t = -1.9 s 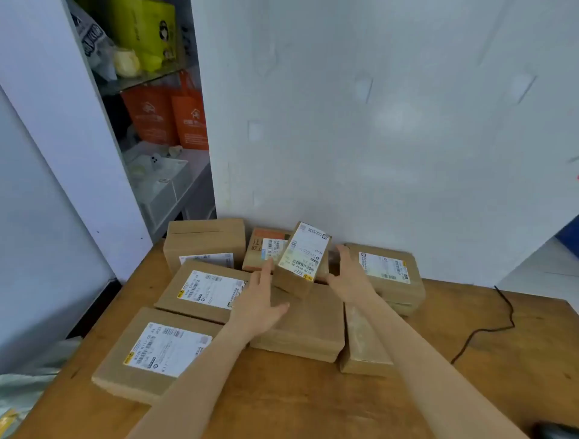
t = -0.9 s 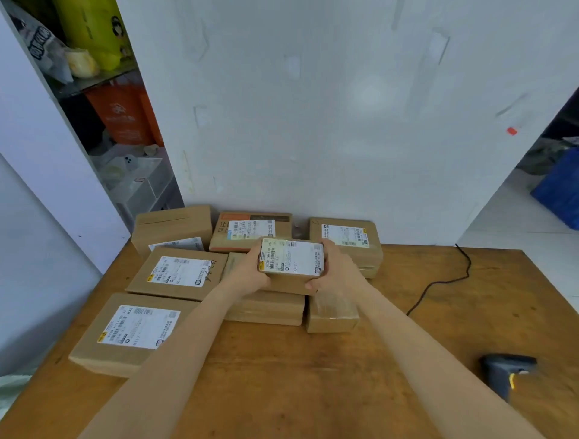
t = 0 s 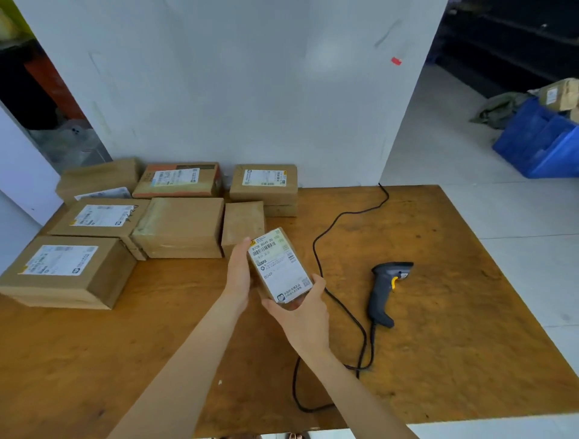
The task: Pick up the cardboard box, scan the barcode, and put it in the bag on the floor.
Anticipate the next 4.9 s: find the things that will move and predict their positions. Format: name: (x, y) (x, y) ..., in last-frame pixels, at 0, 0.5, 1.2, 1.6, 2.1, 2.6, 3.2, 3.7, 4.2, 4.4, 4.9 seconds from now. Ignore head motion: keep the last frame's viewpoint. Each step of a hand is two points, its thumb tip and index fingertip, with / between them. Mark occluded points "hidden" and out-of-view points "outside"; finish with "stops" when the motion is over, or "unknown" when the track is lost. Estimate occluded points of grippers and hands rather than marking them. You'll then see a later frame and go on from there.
small cardboard box with large white label: (280, 269) (310, 274) (301, 265) (288, 256) (286, 253) (282, 258) (236, 284) (204, 289) (69, 317) outside outside
black corded barcode scanner: (385, 290) (387, 283) (368, 268) (326, 291) (320, 296) (324, 293) (317, 275) (312, 285) stops
left hand: (248, 238)/(270, 249) (286, 237)/(298, 249) (279, 229)/(284, 236) (267, 229)/(274, 232) (265, 231)/(274, 231) (260, 231)/(271, 233) (199, 258)/(221, 269) (149, 287)/(182, 285) (4, 348)/(39, 333) outside outside
right hand: (264, 297)/(310, 271) (379, 297)/(404, 291) (353, 263)/(356, 270) (311, 293)/(317, 299) (307, 311)/(308, 295) (307, 305)/(311, 282) (307, 280)/(326, 277) (261, 290)/(271, 269) (90, 316)/(107, 281) outside outside

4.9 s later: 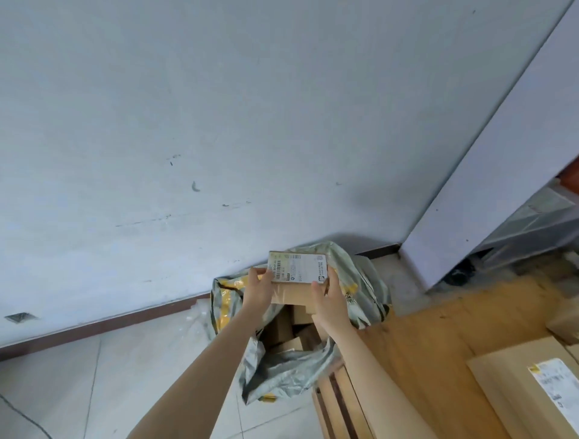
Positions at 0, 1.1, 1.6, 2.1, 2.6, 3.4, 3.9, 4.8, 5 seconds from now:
left hand: (267, 270)/(268, 273) (384, 283)/(385, 276) outside outside outside outside outside outside outside
right hand: (314, 280)/(323, 261) (429, 305)/(426, 299) outside outside outside outside outside outside outside

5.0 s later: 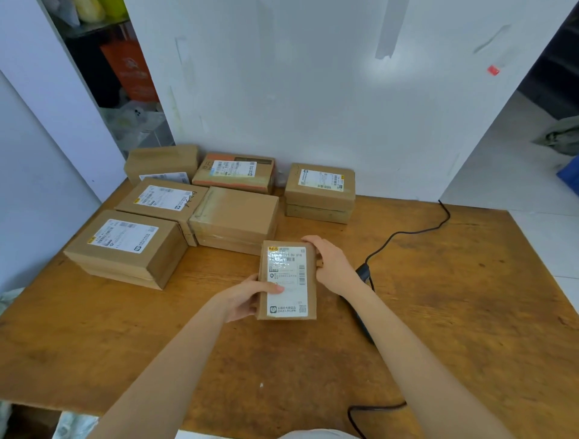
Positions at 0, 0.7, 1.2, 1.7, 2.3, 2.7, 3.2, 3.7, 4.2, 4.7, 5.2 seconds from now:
small taped cardboard box: (288, 281) (294, 277) (295, 273) (299, 265) (299, 265) (299, 266) (299, 266) (293, 271) (269, 278) (207, 281) outside
black corded barcode scanner: (364, 290) (373, 300) (333, 302) (327, 304) (331, 300) (335, 304) (336, 308) (357, 295) (352, 302) stops
left hand: (286, 299)/(280, 281) (298, 299)/(271, 270) (304, 302)/(279, 267) (304, 298)/(281, 262) (306, 295)/(280, 262) (304, 295)/(278, 263) (304, 294)/(277, 262) (299, 294)/(265, 264) (271, 294)/(244, 271) (203, 292)/(176, 279) outside
right hand: (314, 269)/(301, 238) (359, 309)/(382, 297) (315, 312)/(317, 306) (313, 314)/(314, 290) (316, 311)/(320, 285) (320, 316)/(324, 292) (321, 321)/(325, 298) (336, 304)/(348, 290) (338, 317)/(360, 304) (224, 275)/(231, 258) outside

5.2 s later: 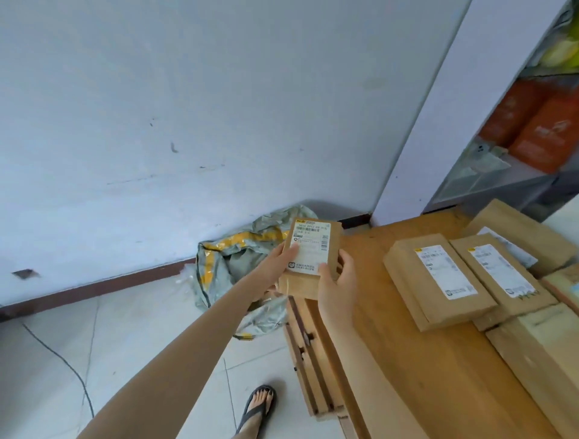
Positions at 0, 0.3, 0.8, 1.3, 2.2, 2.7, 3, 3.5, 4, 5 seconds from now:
small taped cardboard box: (309, 257) (267, 210) (278, 224) hidden hidden hidden hidden hidden hidden hidden
long cardboard box with white label: (438, 281) (438, 281) (438, 281) (438, 281) (442, 302) (534, 430) outside outside outside outside
left hand: (296, 244)/(298, 244) (254, 206)/(250, 206) (267, 208)/(267, 210) (372, 233)/(377, 227) (425, 285)/(412, 259) (527, 373)/(526, 359) outside outside outside outside
right hand: (323, 262)/(336, 246) (276, 213)/(285, 200) (297, 216)/(304, 208) (397, 241)/(404, 233) (429, 320)/(481, 317) outside outside outside outside outside

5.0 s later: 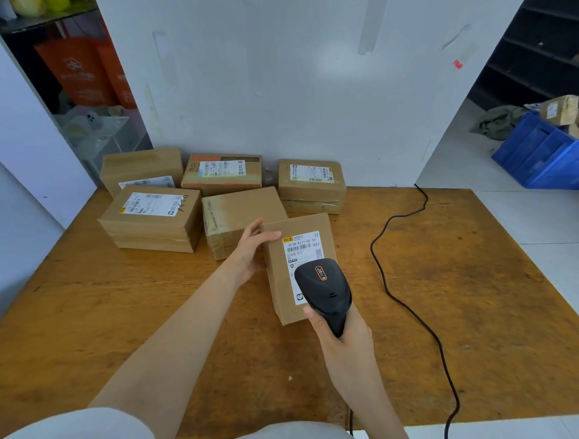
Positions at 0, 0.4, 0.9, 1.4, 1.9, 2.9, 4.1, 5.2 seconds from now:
long cardboard box with white label: (299, 266) (290, 267) (261, 279) (236, 277) (94, 307) outside stops
wide cardboard box with taped edge: (241, 217) (241, 217) (241, 217) (241, 217) (241, 217) (241, 217) (241, 217) (233, 261)
black corded barcode scanner: (327, 300) (350, 287) (334, 298) (338, 301) stops
left hand: (282, 235)/(267, 220) (261, 231)/(249, 221) (219, 239)/(215, 243) (180, 240)/(183, 253) outside outside (192, 236)/(194, 213) (207, 271)/(186, 243)
right hand: (308, 310)/(321, 287) (332, 299)/(340, 291) (321, 311)/(341, 297) (245, 263)/(250, 246) (52, 302)/(54, 273) outside (238, 221)/(238, 201) (252, 299)/(257, 269)

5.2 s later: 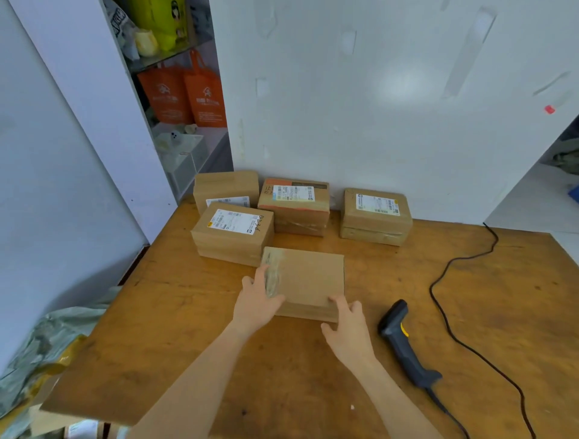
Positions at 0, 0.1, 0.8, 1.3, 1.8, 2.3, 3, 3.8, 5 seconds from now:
wide cardboard box with taped edge: (303, 282) (301, 294) (301, 342) (307, 312) (311, 298) (305, 298) (304, 308) (319, 302) (316, 302)
black corded barcode scanner: (404, 344) (404, 344) (404, 344) (404, 344) (404, 344) (404, 344) (404, 344) (404, 344) (379, 333)
left hand: (285, 291)/(267, 262) (276, 296)/(253, 272) (261, 326)/(253, 324) (250, 286)/(267, 313) (274, 284)/(280, 287) (268, 286)/(265, 288) (279, 273)/(283, 285) (293, 274)/(281, 275) (304, 275)/(276, 268)
right hand: (323, 323)/(329, 295) (321, 336)/(328, 309) (330, 386)/(335, 367) (369, 310)/(351, 310) (363, 309)/(354, 304) (359, 308)/(349, 295) (347, 345)/(344, 311) (360, 350)/(364, 336) (368, 351)/(363, 315)

